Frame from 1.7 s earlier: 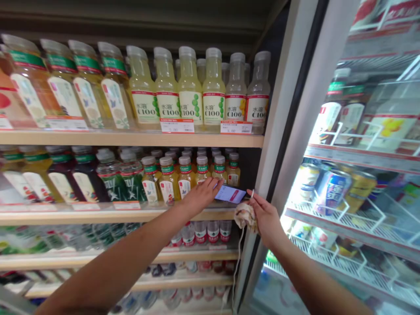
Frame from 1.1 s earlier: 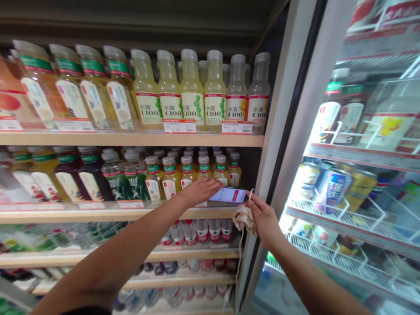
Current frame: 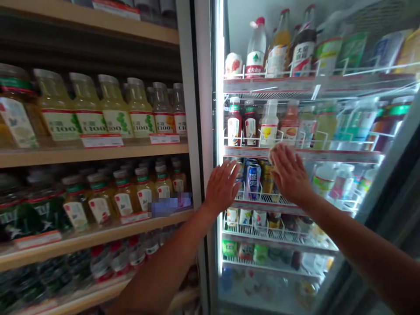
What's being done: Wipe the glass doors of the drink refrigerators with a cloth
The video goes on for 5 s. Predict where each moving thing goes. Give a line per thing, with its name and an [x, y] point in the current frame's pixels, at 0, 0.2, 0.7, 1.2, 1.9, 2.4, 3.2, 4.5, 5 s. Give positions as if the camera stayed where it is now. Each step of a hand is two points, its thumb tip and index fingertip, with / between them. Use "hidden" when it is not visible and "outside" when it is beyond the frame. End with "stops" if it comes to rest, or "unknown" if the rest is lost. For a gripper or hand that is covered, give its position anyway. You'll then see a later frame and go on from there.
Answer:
crumpled whitish cloth: [274, 154] [288, 144] [278, 151] [262, 150] [280, 121] [296, 125] [271, 128] [262, 143] [246, 149]
left hand: [237, 184]/[239, 166] [244, 162]/[240, 141] [244, 161]/[239, 142] [269, 168]/[264, 145] [278, 140]/[276, 116] [284, 148]/[304, 129] [275, 143]/[289, 128] [272, 167]/[275, 147] [260, 170]/[253, 150]
right hand: [277, 171]/[275, 153] [293, 163]/[282, 147] [293, 160]/[281, 147] [266, 170]/[259, 151] [336, 172]/[348, 154] [338, 173]/[348, 154] [338, 174]/[351, 156] [338, 177]/[350, 158] [338, 176]/[348, 158]

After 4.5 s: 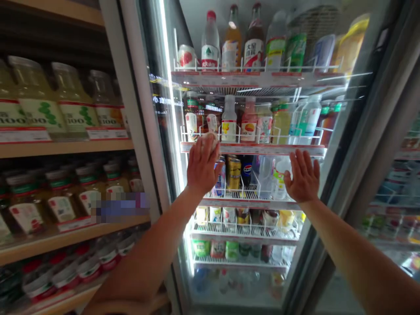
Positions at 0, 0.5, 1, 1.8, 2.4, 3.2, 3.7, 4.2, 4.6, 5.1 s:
crumpled whitish cloth: [209, 140] [192, 145] [190, 150] [187, 155] [196, 159] [189, 136] [202, 144] [221, 163] [214, 147] [238, 144]
left hand: [221, 164]/[221, 144] [210, 168]/[200, 147] [209, 174]/[199, 154] [205, 178]/[197, 159] [212, 179]/[203, 158] [210, 161]/[198, 139] [219, 169]/[211, 146] [225, 180]/[226, 158] [225, 172]/[223, 149] [241, 167]/[245, 144]

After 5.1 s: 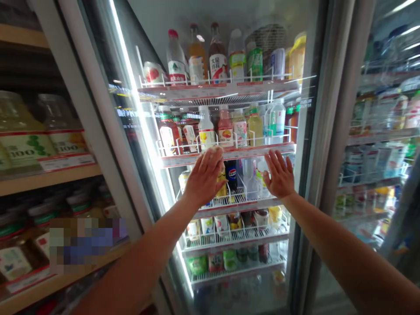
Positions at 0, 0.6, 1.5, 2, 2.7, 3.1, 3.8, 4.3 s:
crumpled whitish cloth: [216, 154] [216, 121] [228, 135] [217, 137] [258, 81] [200, 72] [290, 92] [229, 120]
left hand: [223, 175]/[222, 153] [229, 149]/[229, 126] [236, 159]/[239, 134] [218, 155]/[208, 125] [211, 150]/[220, 135] [194, 152]/[190, 131] stops
right hand: [265, 171]/[266, 155] [265, 171]/[267, 156] [266, 168]/[267, 152] [220, 149]/[211, 137] [247, 91]/[259, 67] [201, 90]/[192, 65] [291, 103]/[287, 85] [228, 129]/[221, 118]

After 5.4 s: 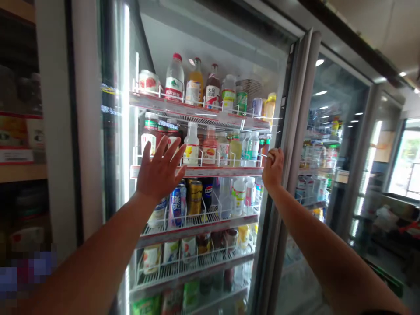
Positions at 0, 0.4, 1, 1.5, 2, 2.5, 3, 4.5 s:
crumpled whitish cloth: [272, 157] [249, 152] [215, 163] [209, 164] [198, 150] [185, 156] [177, 181] [167, 168]
left hand: [185, 167]/[188, 145] [184, 169]/[186, 147] [178, 181]/[182, 161] [163, 203]/[158, 184] [163, 204]/[157, 185] [163, 208]/[154, 189] [165, 207]/[163, 186] [161, 207]/[155, 188]
right hand: [270, 161]/[268, 155] [249, 163]/[242, 155] [218, 173]/[206, 168] [215, 176]/[200, 169] [202, 164]/[194, 141] [191, 170]/[183, 147] [189, 183]/[176, 168] [184, 175]/[162, 160]

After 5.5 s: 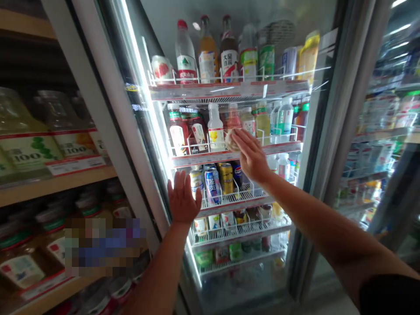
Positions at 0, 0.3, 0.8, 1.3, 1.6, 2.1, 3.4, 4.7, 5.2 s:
crumpled whitish cloth: [232, 139] [245, 162] [292, 147] [304, 161] [311, 150] [269, 160] [216, 178] [193, 233] [192, 234]
left hand: [198, 189]/[189, 177] [198, 189]/[192, 175] [198, 188]/[194, 174] [198, 188]/[194, 174] [197, 188]/[195, 174] [198, 189]/[194, 175] [213, 184]/[217, 174] [199, 250]/[199, 240] [202, 250]/[198, 240]
right hand: [241, 156]/[232, 140] [256, 172]/[248, 162] [294, 162]/[299, 145] [303, 168]/[313, 153] [307, 159]/[319, 145] [272, 170]/[275, 155] [249, 191]/[243, 181] unknown

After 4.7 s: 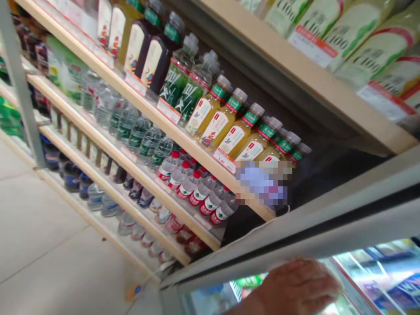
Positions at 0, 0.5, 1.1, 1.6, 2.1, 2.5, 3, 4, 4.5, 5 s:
crumpled whitish cloth: [330, 278] [322, 273] outside hidden hidden outside outside outside outside outside
left hand: [323, 309]/[334, 299] [320, 311]/[332, 297] outside unknown

